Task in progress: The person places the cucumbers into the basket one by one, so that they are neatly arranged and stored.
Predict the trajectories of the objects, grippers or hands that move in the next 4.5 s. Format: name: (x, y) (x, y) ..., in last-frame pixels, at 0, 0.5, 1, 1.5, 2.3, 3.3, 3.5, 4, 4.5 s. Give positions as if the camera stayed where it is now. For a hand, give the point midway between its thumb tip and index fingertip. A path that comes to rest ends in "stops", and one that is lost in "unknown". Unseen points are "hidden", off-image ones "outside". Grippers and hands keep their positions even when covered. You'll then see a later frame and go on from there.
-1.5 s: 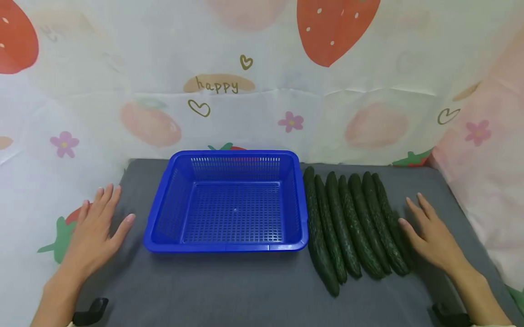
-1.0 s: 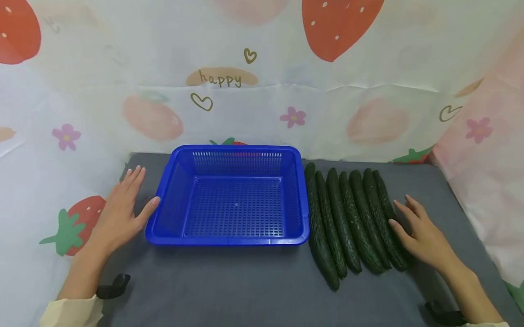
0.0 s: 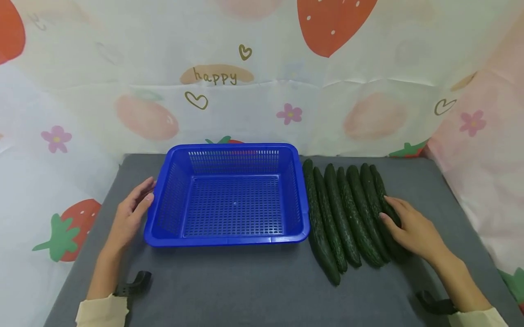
slender dark green cucumber: (387, 210) (387, 210) (387, 210) (387, 208) (390, 210) (359, 194) (341, 192) (312, 185) (280, 178)
left hand: (157, 186) (161, 190) (163, 191) stops
right hand: (370, 204) (371, 205) (375, 205) (377, 208) (381, 211) (353, 202) (339, 203) (316, 198) (291, 192)

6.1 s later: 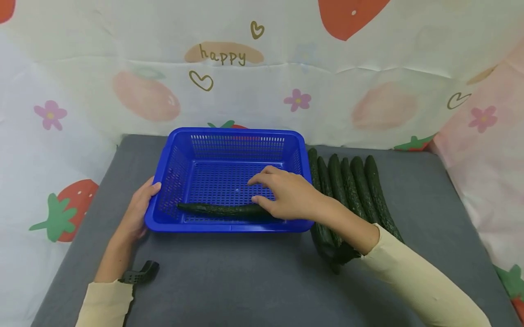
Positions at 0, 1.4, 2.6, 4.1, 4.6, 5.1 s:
right hand: (247, 192) (288, 188) (347, 196) (371, 208) stops

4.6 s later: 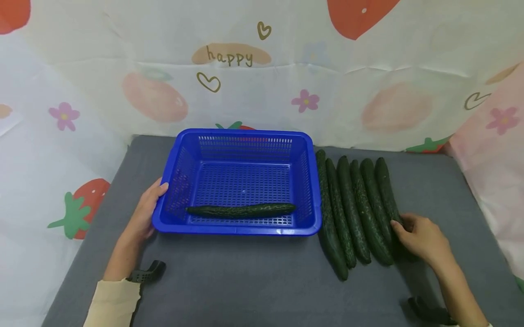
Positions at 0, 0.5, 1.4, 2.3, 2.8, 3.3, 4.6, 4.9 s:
long dark green cucumber: (392, 209) (391, 208) (394, 207) (401, 205) (404, 195) (380, 182) (280, 174) (262, 173)
right hand: (383, 214) (384, 214) (384, 215) (393, 212) (395, 204) (376, 196) (300, 189) (287, 187)

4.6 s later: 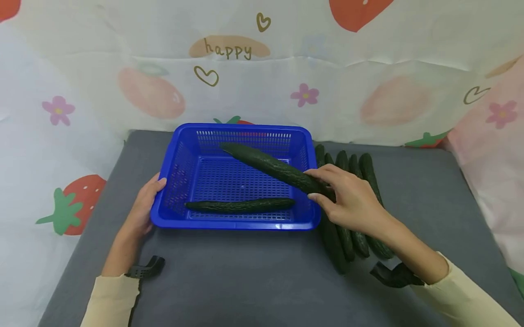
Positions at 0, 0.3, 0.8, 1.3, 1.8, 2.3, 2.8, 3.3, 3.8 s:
long dark green cucumber: (279, 170) (262, 169) (240, 180) (240, 215) stops
right hand: (299, 184) (286, 183) (265, 187) (254, 196) (268, 189) (283, 187) (297, 186) (311, 185) (328, 189)

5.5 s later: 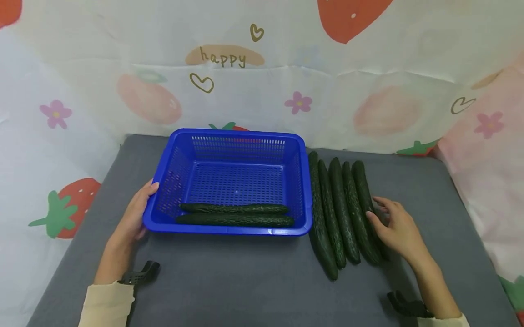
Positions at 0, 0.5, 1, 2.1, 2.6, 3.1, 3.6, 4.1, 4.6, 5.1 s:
thick dark green cucumber: (368, 210) (368, 210) (368, 208) (374, 207) (376, 205) (380, 199) (367, 188) (340, 175) (303, 169) (269, 169)
right hand: (359, 203) (357, 205) (357, 206) (362, 204) (364, 204) (367, 198) (357, 190) (334, 184) (304, 180) (277, 179)

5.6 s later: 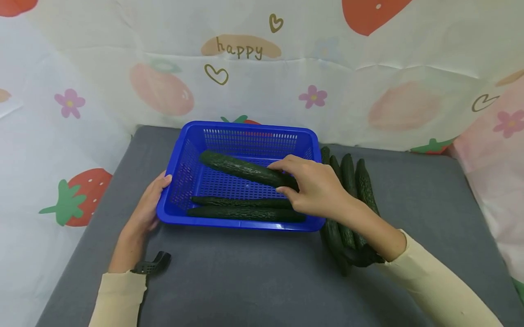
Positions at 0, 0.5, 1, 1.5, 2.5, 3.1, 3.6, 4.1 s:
thick dark green cucumber: (255, 174) (249, 195) (264, 177) (267, 171) stops
right hand: (267, 179) (258, 191) (267, 186) (283, 179) (318, 178) (340, 183) (352, 188) (359, 197)

